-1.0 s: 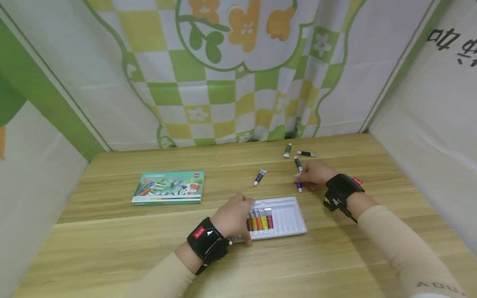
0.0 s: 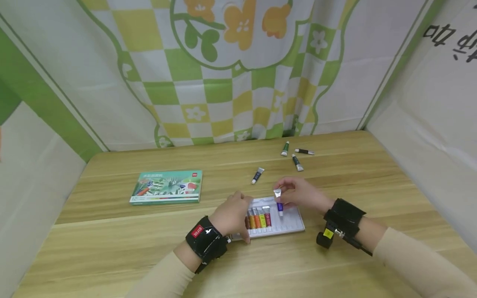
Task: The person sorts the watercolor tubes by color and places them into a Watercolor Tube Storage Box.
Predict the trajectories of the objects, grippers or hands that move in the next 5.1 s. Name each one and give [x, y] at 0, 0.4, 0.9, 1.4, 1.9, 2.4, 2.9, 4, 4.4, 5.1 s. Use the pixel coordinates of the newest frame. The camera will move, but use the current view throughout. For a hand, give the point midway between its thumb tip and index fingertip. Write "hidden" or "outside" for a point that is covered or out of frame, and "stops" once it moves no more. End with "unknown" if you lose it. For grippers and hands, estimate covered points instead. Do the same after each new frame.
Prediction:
purple paint tube: [279, 205] [274, 218] stops
dark green paint tube: [297, 162] [297, 162] [297, 162] [297, 162] [297, 162] [297, 162] [297, 162] [305, 164] [280, 214] [278, 217]
right hand: [268, 194] [263, 208] [263, 213] [263, 216] [265, 217] [266, 217] [277, 180] [289, 168] [268, 200] [268, 212]

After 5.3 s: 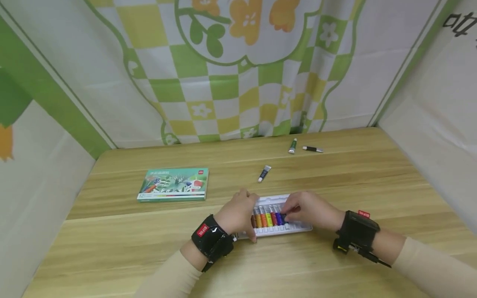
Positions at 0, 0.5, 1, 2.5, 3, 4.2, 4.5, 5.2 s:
green paint tube: [293, 146] [293, 146] [293, 146] [292, 178] [287, 212] [291, 215] stops
right hand: [275, 215] [275, 220] [282, 183] [279, 176] [278, 203] [282, 211] [281, 211] [282, 217]

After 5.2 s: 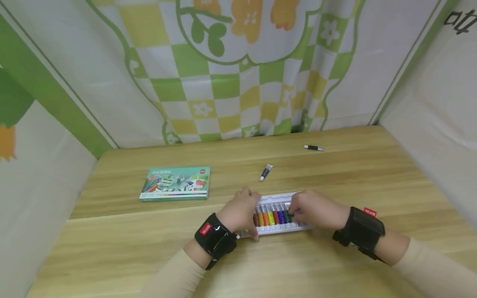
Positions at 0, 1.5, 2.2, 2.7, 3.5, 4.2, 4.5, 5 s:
dark blue paint tube: [266, 172] [273, 167] [298, 213] [297, 214] stops
right hand: [283, 216] [261, 164] [283, 201] [283, 205] [287, 211] [291, 206] [304, 168] [306, 140]

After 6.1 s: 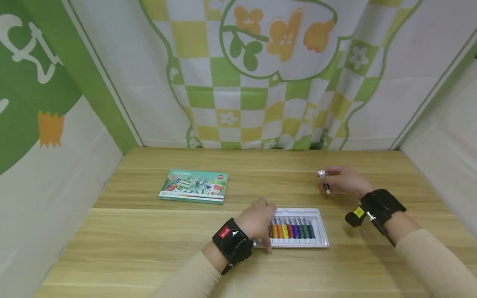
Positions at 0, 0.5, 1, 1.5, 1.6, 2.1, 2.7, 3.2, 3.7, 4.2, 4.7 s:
purple paint tube: [295, 231] [295, 231] [295, 231] [295, 231] [295, 231] [295, 231] [291, 229] [285, 221] [285, 214] [285, 208] [285, 208]
dark green paint tube: [300, 231] [300, 231] [300, 231] [300, 231] [300, 231] [300, 231] [297, 230] [289, 225] [287, 218] [285, 213] [285, 212]
green paint tube: [306, 231] [306, 231] [306, 231] [306, 231] [306, 231] [306, 231] [302, 231] [292, 229] [288, 223] [286, 216] [285, 216]
dark blue paint tube: [311, 231] [311, 231] [311, 231] [311, 231] [311, 231] [311, 231] [308, 232] [296, 234] [289, 228] [287, 222] [286, 221]
black paint tube: [325, 183] [320, 227] [317, 228] [317, 231] [317, 231] [317, 232] [315, 234] [300, 238] [292, 233] [289, 227] [288, 226]
white plastic paint tray: [291, 228] [291, 228] [291, 228] [291, 228] [291, 228] [291, 228] [286, 226] [286, 215] [290, 210] [289, 204] [289, 204]
left hand: [266, 228] [266, 228] [267, 227] [267, 227] [267, 227] [267, 228] [264, 221] [251, 191] [264, 184] [267, 184] [267, 185]
right hand: [309, 178] [304, 217] [305, 225] [308, 230] [308, 230] [308, 230] [298, 211] [302, 220] [297, 218] [292, 198] [293, 196]

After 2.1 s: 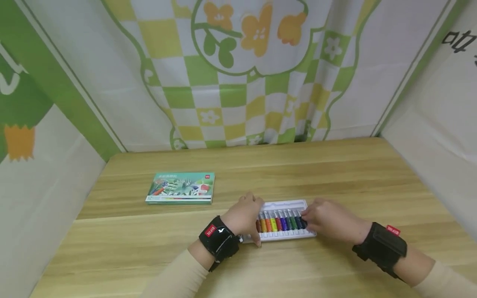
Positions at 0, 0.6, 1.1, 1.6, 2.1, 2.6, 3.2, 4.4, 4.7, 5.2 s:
purple paint tube: [284, 223] [281, 222] [275, 214] [275, 207] [274, 202] [274, 202] [275, 202] [293, 217] [292, 219] [300, 224]
dark green paint tube: [289, 223] [287, 222] [279, 218] [276, 212] [275, 207] [274, 206] [276, 207] [296, 221] [295, 224] [305, 229]
green paint tube: [294, 223] [291, 223] [282, 222] [278, 216] [275, 210] [275, 210] [276, 211] [298, 226] [297, 228] [309, 234]
dark blue paint tube: [299, 223] [296, 223] [285, 226] [279, 221] [276, 215] [275, 215] [277, 216] [301, 231] [300, 233] [314, 240]
black paint tube: [304, 222] [302, 224] [289, 230] [280, 226] [278, 220] [277, 219] [278, 220] [304, 236] [303, 238] [320, 245]
white plastic paint tray: [279, 221] [276, 219] [275, 209] [279, 203] [278, 198] [278, 197] [279, 198] [294, 211] [293, 214] [301, 222]
teal illustrated watercolor box: [180, 188] [180, 188] [180, 188] [180, 188] [180, 188] [180, 188] [180, 188] [231, 180] [233, 181] [239, 181]
left hand: [256, 223] [253, 217] [239, 188] [251, 180] [255, 180] [255, 181] [239, 174] [244, 186] [244, 188] [253, 190]
right hand: [296, 221] [285, 204] [290, 212] [285, 211] [279, 191] [280, 189] [281, 191] [301, 206] [303, 210] [310, 217]

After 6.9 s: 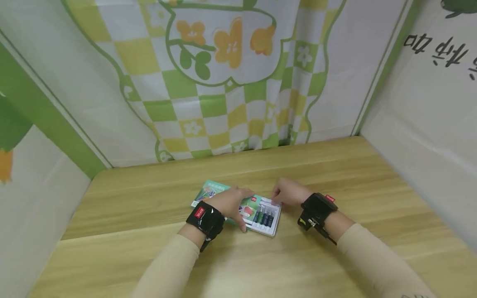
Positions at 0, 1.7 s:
left hand: [245, 210] [202, 192]
right hand: [267, 203] [260, 209]

